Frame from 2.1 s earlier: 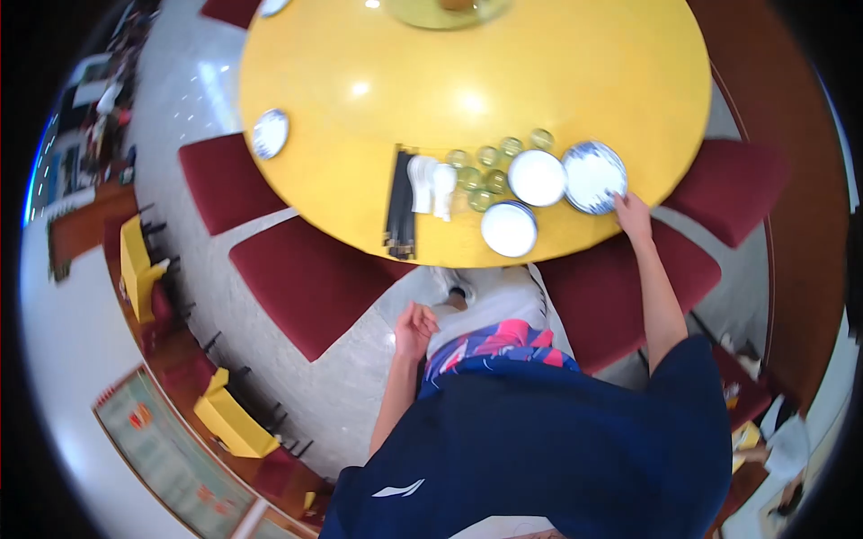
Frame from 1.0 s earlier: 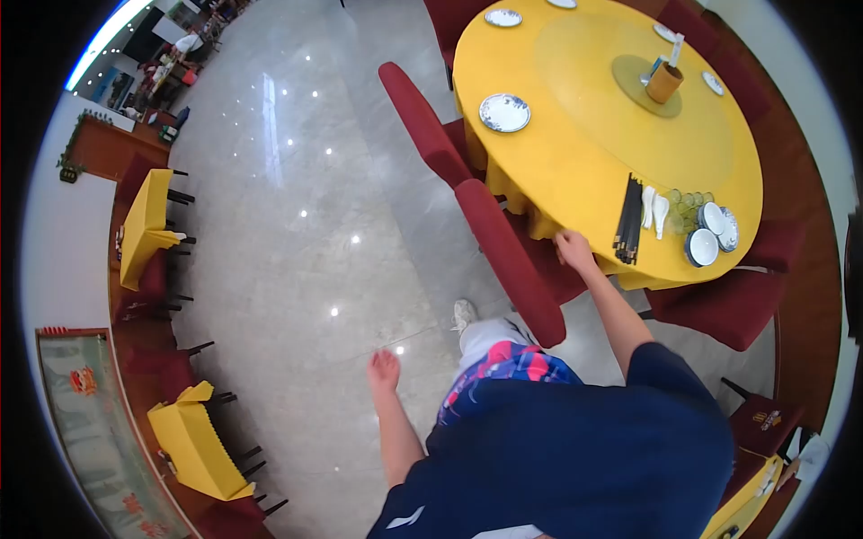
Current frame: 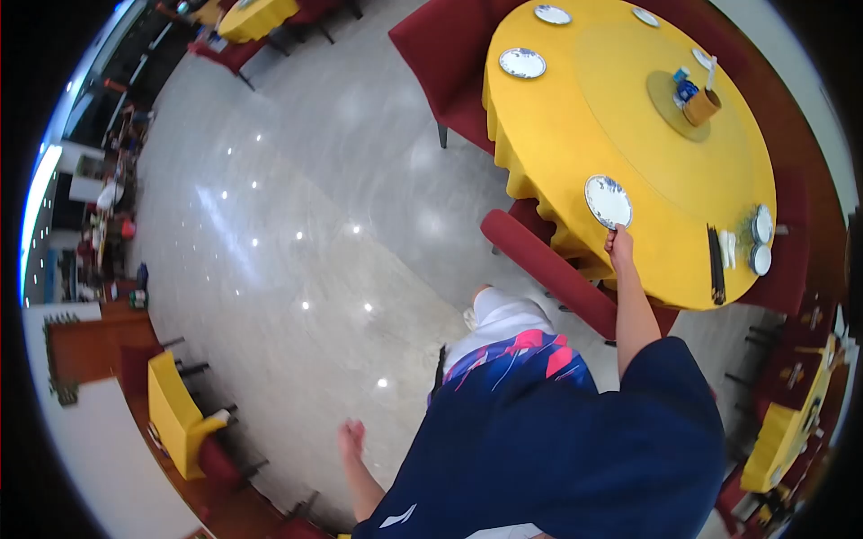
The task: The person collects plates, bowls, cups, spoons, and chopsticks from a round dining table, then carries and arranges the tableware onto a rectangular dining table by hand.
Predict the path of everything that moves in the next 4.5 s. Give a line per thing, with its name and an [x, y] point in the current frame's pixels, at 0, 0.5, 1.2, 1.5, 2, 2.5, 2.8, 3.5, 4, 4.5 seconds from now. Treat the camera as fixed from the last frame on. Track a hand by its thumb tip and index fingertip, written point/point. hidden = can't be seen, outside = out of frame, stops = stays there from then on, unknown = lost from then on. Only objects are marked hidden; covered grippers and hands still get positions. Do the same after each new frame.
blue floral white plate: [608, 202] [381, 148] [323, 89] [323, 60] outside outside outside hidden hidden hidden
blue floral white plate: [522, 62] [522, 62] [522, 62] [522, 62] [523, 44] outside outside outside outside hidden
blue floral white plate: [552, 15] [552, 15] [552, 15] [552, 15] [552, 15] [552, 15] [552, 15] [555, 47] outside outside
left hand: [344, 422]/[348, 419] [346, 122]/[365, 121] [307, 77]/[321, 83] [312, 47]/[325, 55] outside outside outside outside outside outside
right hand: [617, 222]/[611, 231] [410, 155]/[407, 173] [503, 88]/[501, 93] [523, 80]/[520, 88] [516, 46]/[515, 49] outside outside [546, 40]/[541, 44] outside outside

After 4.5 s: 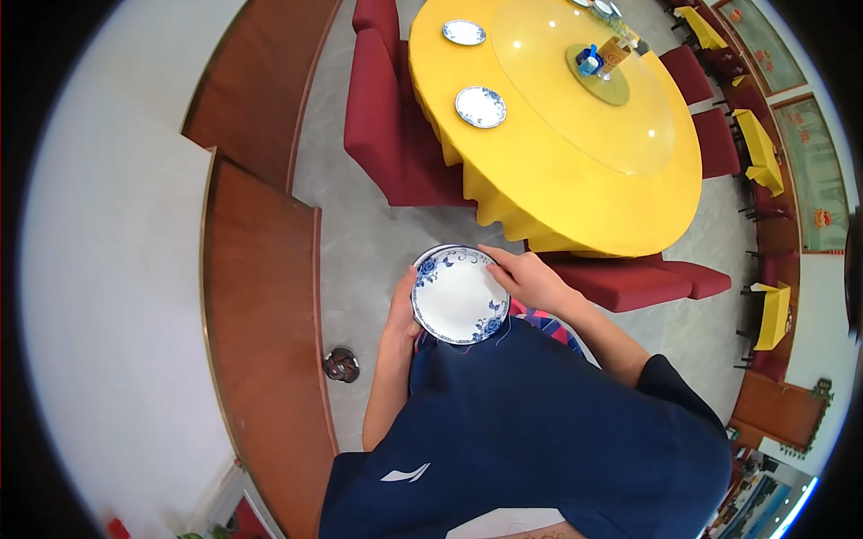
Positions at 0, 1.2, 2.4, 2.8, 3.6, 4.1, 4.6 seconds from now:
blue floral white plate: [460, 295] [457, 270] hidden hidden hidden hidden hidden
blue floral white plate: [480, 106] [610, 162] [398, 244] [402, 171] [377, 78] hidden hidden
blue floral white plate: [464, 32] [464, 32] [464, 32] [590, 101] outside [434, 17] [410, 42]
left hand: [410, 265]/[437, 264] [432, 245]/[455, 233] [412, 215]/[416, 184] [398, 78]/[426, 79] outside/[397, 5] outside/[407, 14] [378, 3]/[406, 19]
right hand: [492, 269]/[484, 252] [653, 182]/[642, 176] [589, 106]/[586, 96] [594, 118]/[580, 131] [612, 49]/[604, 52] outside outside

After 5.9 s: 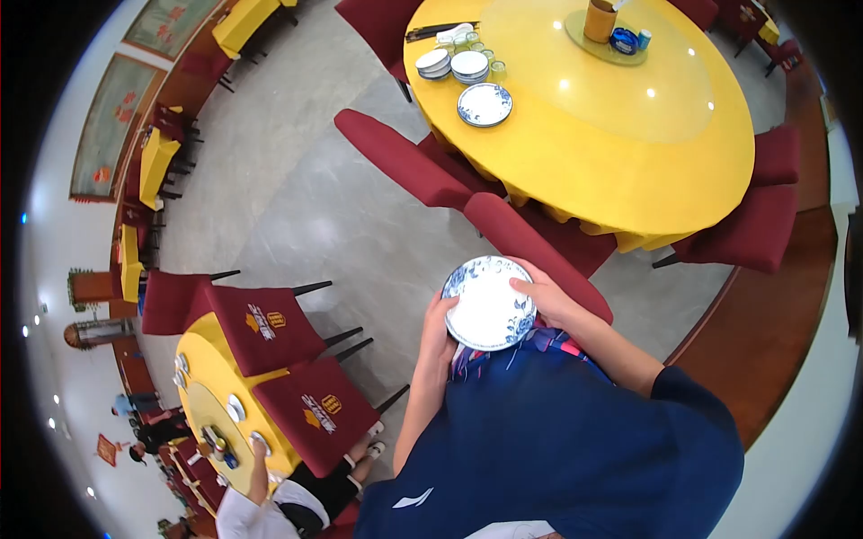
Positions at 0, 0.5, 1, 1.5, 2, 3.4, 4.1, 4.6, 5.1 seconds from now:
blue floral white plate: [488, 303] [492, 284] [513, 256] [521, 246] [527, 236] [531, 224] stops
left hand: [456, 298]/[457, 285] [474, 276]/[474, 254] [509, 239]/[515, 227] [509, 232]/[513, 221] [513, 233]/[513, 223] [515, 239]/[512, 219] [516, 252]/[520, 216] [512, 242]/[513, 221] [508, 242]/[506, 224]
right hand: [511, 280]/[502, 262] [518, 281]/[522, 263] [533, 263]/[543, 255] [536, 258]/[545, 251] [548, 258]/[558, 251] [556, 256]/[566, 253] [565, 266]/[577, 262] [560, 262]/[571, 262] [558, 258]/[567, 257]

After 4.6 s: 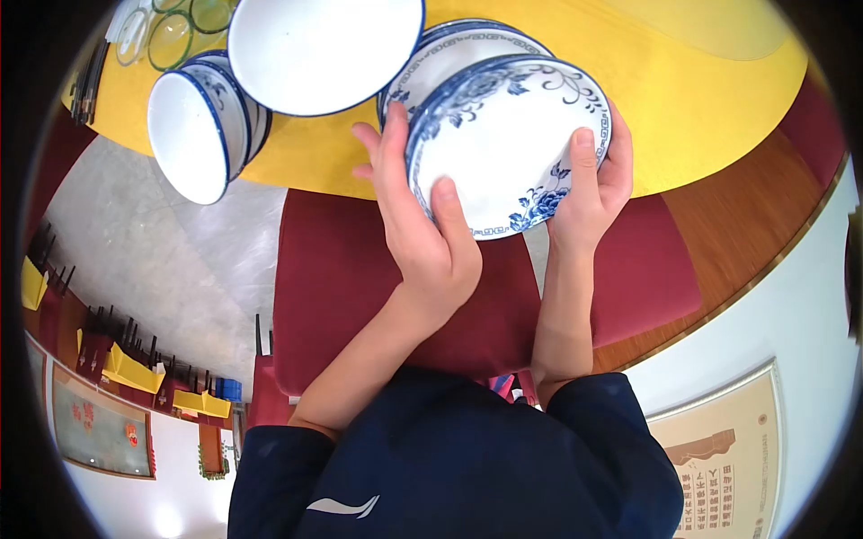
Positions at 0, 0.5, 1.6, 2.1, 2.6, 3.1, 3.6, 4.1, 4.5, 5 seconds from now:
blue floral white plate: [507, 148] [504, 149] [597, 160] [688, 179] [699, 251] [654, 411] [322, 525] [259, 459] [145, 411] [83, 362]
left hand: [451, 180]/[401, 124] [438, 179]/[382, 131] [532, 168]/[552, 70] [712, 143]/[734, 75] [740, 254]/[763, 221] [661, 442]/[719, 396] [284, 515]/[252, 501] [251, 459]/[235, 447] [146, 413]/[138, 400] [90, 365]/[89, 357]
right hand: [589, 129]/[594, 97] [586, 132]/[589, 99] [643, 147]/[644, 110] [741, 198]/[724, 153] [723, 245]/[721, 211] [709, 392]/[748, 333] outside/[323, 538] [235, 457]/[215, 437] [125, 406]/[118, 389] [71, 359]/[71, 351]

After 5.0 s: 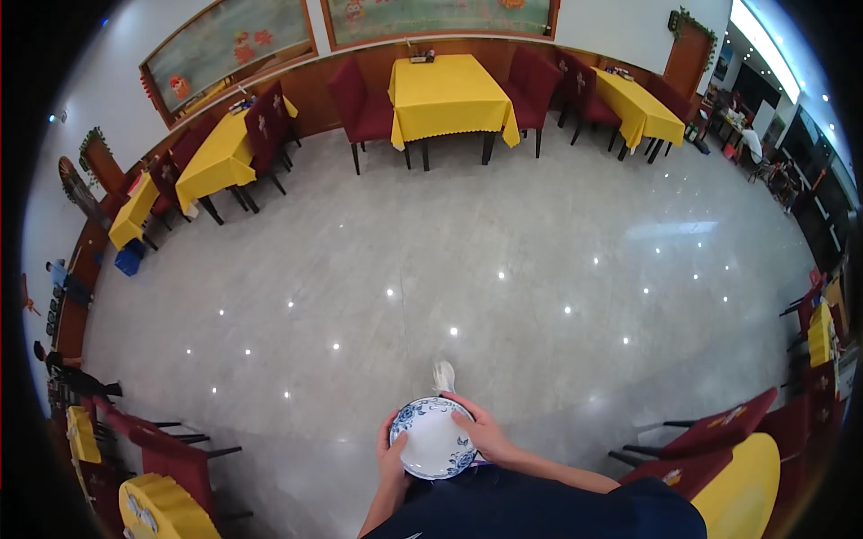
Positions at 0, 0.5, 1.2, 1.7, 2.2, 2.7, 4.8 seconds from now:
blue floral white plate: [433, 438] [463, 215] [436, 118] [443, 88] [450, 94] [451, 99] hidden
left hand: [408, 433]/[400, 413] [446, 204]/[448, 197] [424, 118]/[420, 118] [437, 82]/[437, 83] [444, 91]/[444, 91] [445, 97]/[444, 96] [508, 220]/[508, 223]
right hand: [453, 414]/[444, 396] [483, 204]/[483, 199] [444, 110]/[439, 110] [453, 87]/[454, 88] [457, 91]/[459, 93] [458, 96]/[459, 97] [394, 329]/[395, 333]

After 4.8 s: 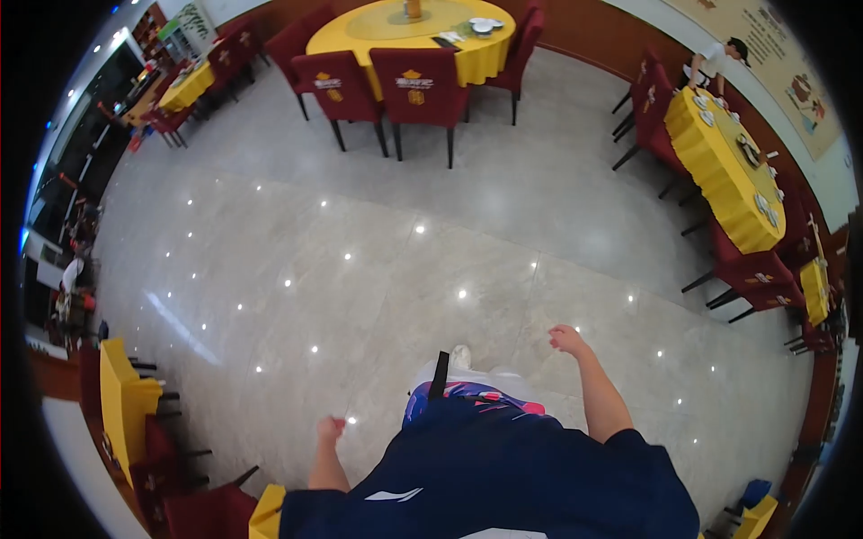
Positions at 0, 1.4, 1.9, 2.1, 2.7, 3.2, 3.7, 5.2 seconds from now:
stack of blue-rimmed white bowls: [481, 28] [481, 28] [481, 28] [481, 28] [487, 34] [490, 29] [488, 17] [430, 178]
left hand: [338, 422]/[340, 420] [461, 95]/[460, 100] [493, 51]/[487, 54] [486, 40]/[478, 44] [483, 33]/[479, 39] [488, 28]/[480, 30] [486, 19]/[478, 21] [439, 181]/[441, 206]
right hand: [551, 332]/[549, 333] [544, 104]/[541, 107] [526, 55]/[526, 59] [499, 23]/[501, 26] [489, 32]/[487, 33] [490, 29]/[486, 31] [488, 17]/[481, 17] [419, 181]/[413, 200]

